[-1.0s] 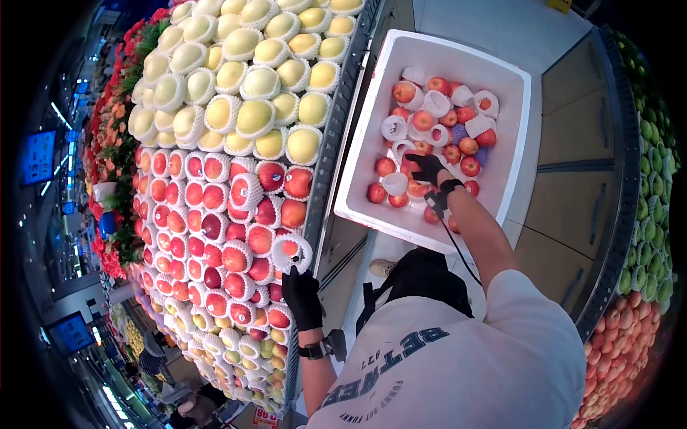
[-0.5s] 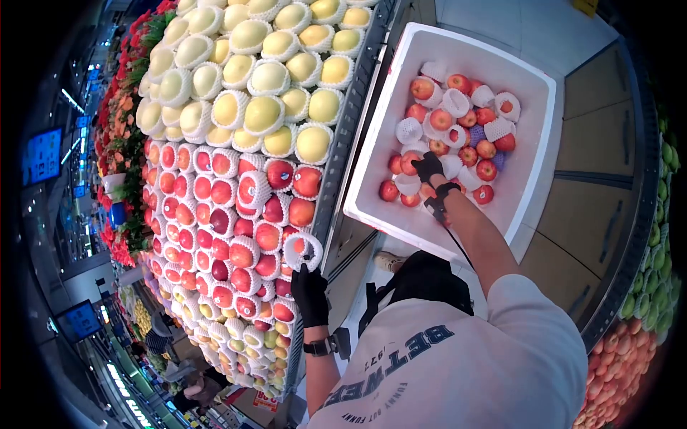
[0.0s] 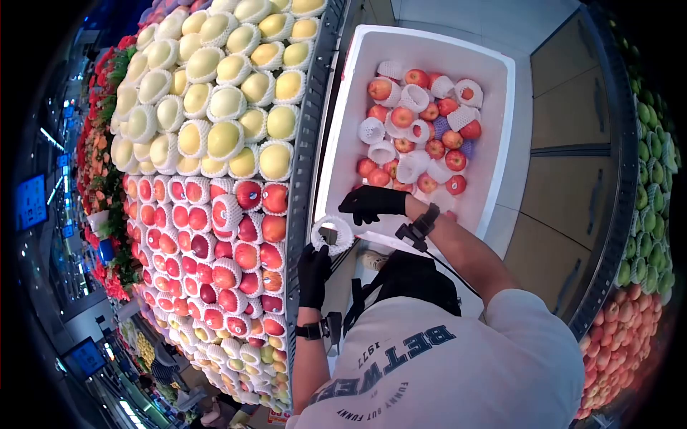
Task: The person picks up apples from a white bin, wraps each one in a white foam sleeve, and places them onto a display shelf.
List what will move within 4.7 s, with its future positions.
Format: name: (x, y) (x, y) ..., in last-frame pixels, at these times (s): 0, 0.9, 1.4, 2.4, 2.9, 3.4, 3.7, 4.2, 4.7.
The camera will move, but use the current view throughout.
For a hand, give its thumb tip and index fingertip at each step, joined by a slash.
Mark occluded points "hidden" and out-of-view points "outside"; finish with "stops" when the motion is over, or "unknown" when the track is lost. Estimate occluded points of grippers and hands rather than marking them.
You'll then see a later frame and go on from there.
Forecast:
empty white foam sleeve: (332, 234) (406, 168) (387, 193) hidden hidden hidden hidden hidden hidden
red apple in white foam sleeve: (224, 212) (224, 212) (224, 212) (224, 212) (219, 212) (203, 259) (208, 286) (216, 280) (215, 276)
left hand: (325, 247)/(327, 246) (315, 269)/(318, 256) (287, 306)/(293, 296) (265, 355)/(270, 357) (252, 348)/(258, 352) (229, 323)/(230, 312) (220, 306)/(213, 290) (217, 300)/(216, 283) (219, 291)/(214, 279)
right hand: (345, 209)/(346, 214) (411, 172)/(415, 171) (389, 203)/(386, 196) (243, 241)/(231, 214) (229, 224)/(208, 197) (206, 273)/(198, 240) (224, 296)/(197, 269) (216, 275)/(208, 257) (222, 289)/(203, 259)

